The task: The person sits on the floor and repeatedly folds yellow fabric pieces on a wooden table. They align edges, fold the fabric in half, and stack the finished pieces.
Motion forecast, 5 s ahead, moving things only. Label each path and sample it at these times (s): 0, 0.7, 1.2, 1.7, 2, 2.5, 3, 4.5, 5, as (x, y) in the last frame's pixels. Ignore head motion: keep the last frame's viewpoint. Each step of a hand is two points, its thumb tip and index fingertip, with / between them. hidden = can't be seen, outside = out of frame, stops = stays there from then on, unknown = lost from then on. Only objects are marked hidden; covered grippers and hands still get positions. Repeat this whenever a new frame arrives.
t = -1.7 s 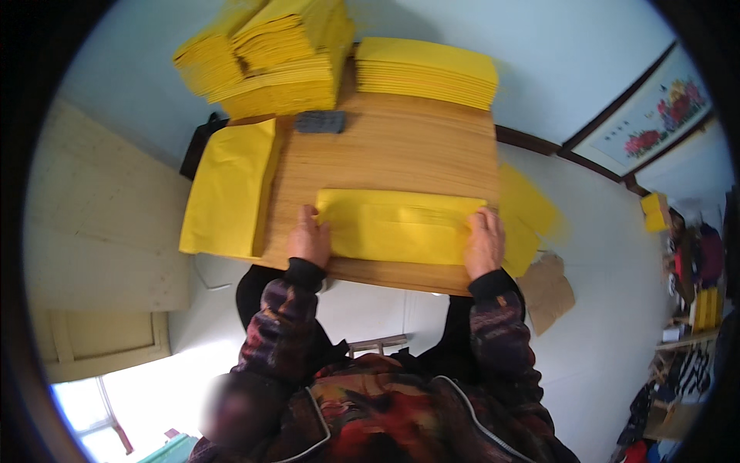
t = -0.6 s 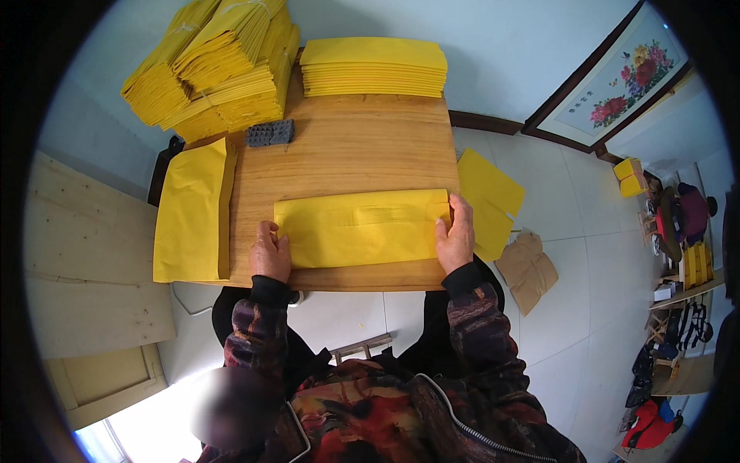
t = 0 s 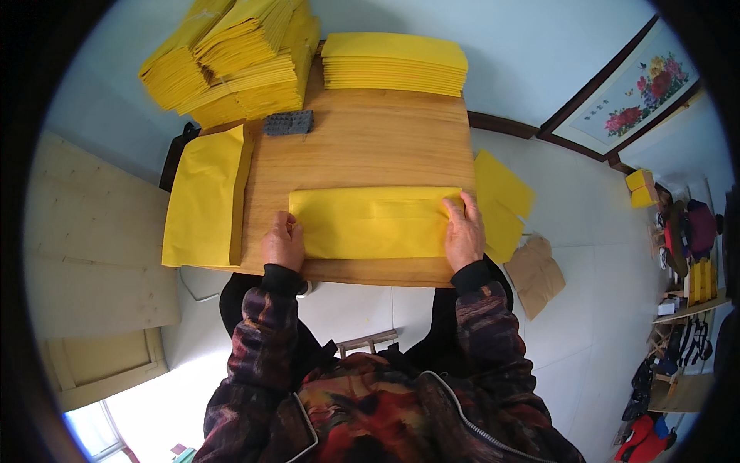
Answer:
left hand: (298, 227)/(291, 222) (423, 254)/(408, 213) (340, 240)/(323, 204) (334, 241)/(318, 204) (334, 242)/(318, 205) (338, 241)/(321, 203) (345, 241)/(325, 205) (323, 224)/(302, 195) (326, 223)/(304, 196)
right hand: (454, 222)/(447, 202) (453, 217)/(449, 201) (453, 215)/(450, 201) (338, 248)/(350, 214) (391, 244)/(423, 207) (391, 246)/(419, 208) (419, 230)/(445, 196) (343, 229)/(358, 193) (461, 220)/(484, 202)

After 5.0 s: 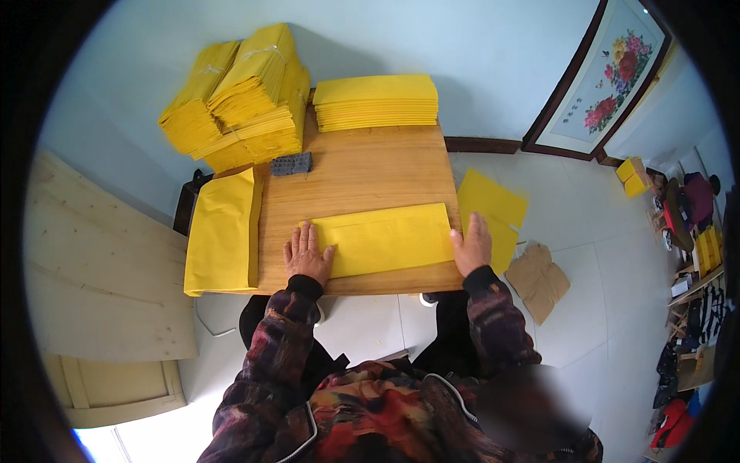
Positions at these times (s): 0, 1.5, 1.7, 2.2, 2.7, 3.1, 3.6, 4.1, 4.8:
folded yellow fabric: (379, 241) (399, 278) (402, 270) (399, 261) (382, 253) (366, 171) (383, 181) (377, 217) (373, 243)
left hand: (331, 249)/(310, 228) (367, 269)/(365, 274) (359, 258)/(369, 260) (364, 269)/(378, 254) (369, 257)/(369, 241) (349, 220)/(348, 195) (370, 224)/(371, 208) (364, 220)/(367, 217) (338, 217)/(335, 199)
right hand: (450, 233)/(470, 215) (412, 301)/(408, 289) (414, 304)/(408, 292) (424, 302)/(417, 287) (403, 274)/(398, 259) (405, 213)/(400, 196) (399, 223)/(395, 214) (393, 239)/(389, 232) (377, 312)/(375, 303)

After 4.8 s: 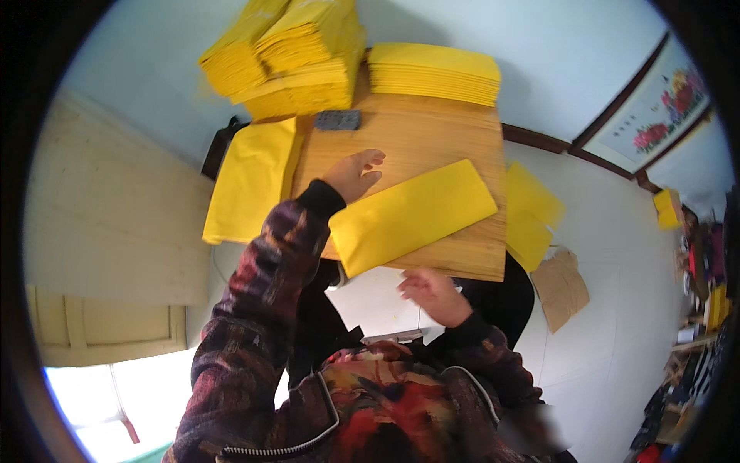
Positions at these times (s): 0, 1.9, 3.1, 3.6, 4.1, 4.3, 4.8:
left hand: (380, 181)/(380, 162) (323, 249)/(318, 232) (328, 247)/(324, 232) (414, 272)/(405, 228) (396, 278)/(379, 229) (393, 279)/(380, 229) (386, 294)/(378, 270)
right hand: (405, 288)/(403, 278) (457, 196)/(468, 177) (475, 173)/(478, 165) (423, 219)/(418, 199) (436, 203)/(442, 174) (433, 202)/(436, 168) (434, 229)/(441, 196)

